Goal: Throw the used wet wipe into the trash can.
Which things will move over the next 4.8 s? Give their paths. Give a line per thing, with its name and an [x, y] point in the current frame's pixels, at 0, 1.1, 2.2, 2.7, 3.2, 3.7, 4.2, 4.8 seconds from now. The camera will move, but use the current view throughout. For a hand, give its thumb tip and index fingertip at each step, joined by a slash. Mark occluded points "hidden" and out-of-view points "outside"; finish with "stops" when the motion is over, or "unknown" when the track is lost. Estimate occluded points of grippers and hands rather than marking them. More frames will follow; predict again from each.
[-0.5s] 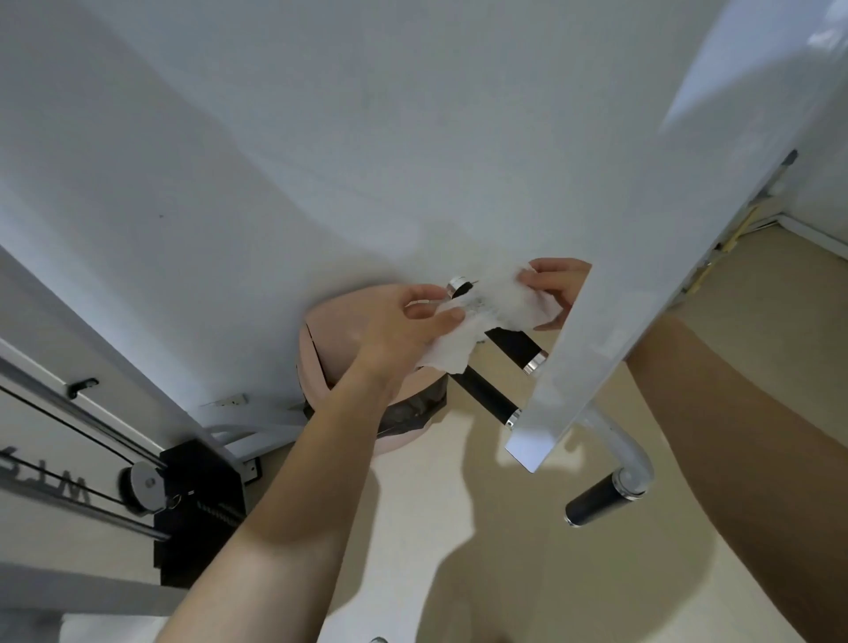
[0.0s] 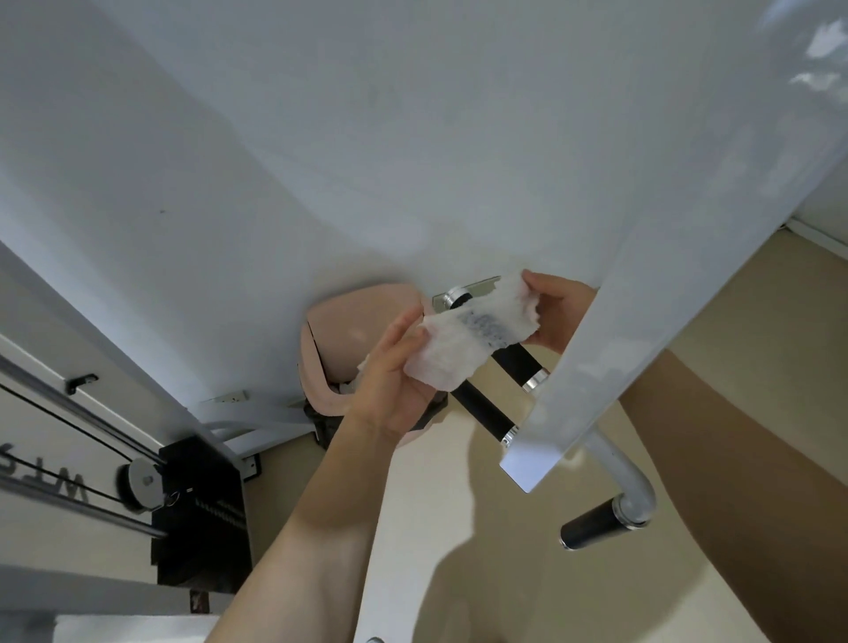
white wet wipe: [473, 331] [504, 339] [514, 354] [521, 359] [524, 368] [528, 349] [518, 364] [486, 332]
left hand: [432, 329]/[428, 309] [507, 283]/[502, 301] [534, 315]/[521, 329] [546, 336]/[540, 357] [542, 334]/[527, 348] [550, 348]/[538, 358] [526, 323]/[512, 338] [480, 267]/[479, 294]
right hand: [512, 272]/[504, 286] [628, 311]/[593, 320] [632, 313]/[593, 325] [615, 311]/[578, 324] [626, 310]/[593, 325] [630, 312]/[587, 319] [624, 315]/[583, 325] [614, 310]/[580, 325]

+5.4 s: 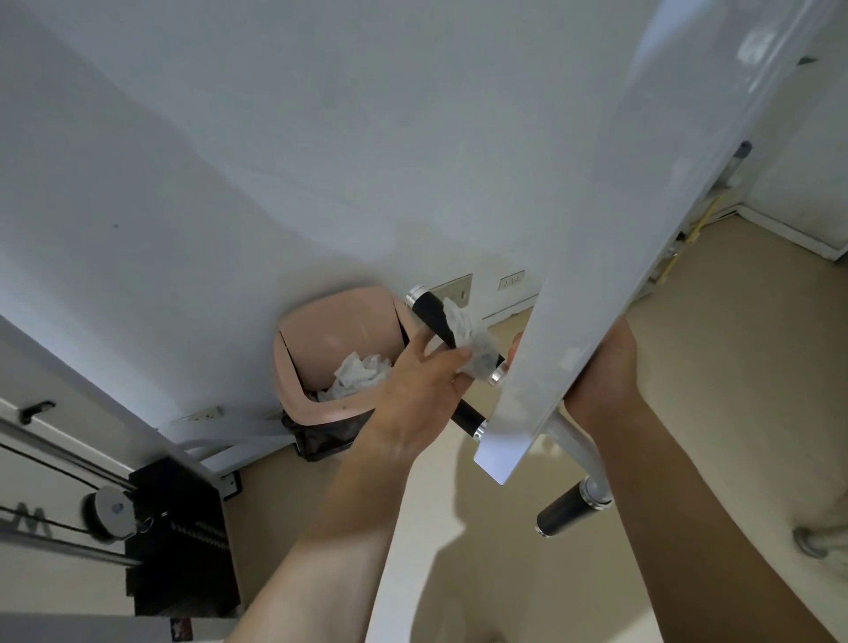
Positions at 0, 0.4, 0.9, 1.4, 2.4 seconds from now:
white wet wipe: [470, 337] [449, 329] [454, 319] [400, 323] [330, 425]
left hand: [472, 349]/[471, 324] [430, 331]/[425, 340] [435, 318]/[434, 320] [402, 330]/[413, 343] [325, 412]/[321, 409]
right hand: [571, 300]/[544, 303] [572, 301]/[544, 317] [570, 298]/[552, 310] [582, 299]/[551, 308] [326, 417]/[325, 413]

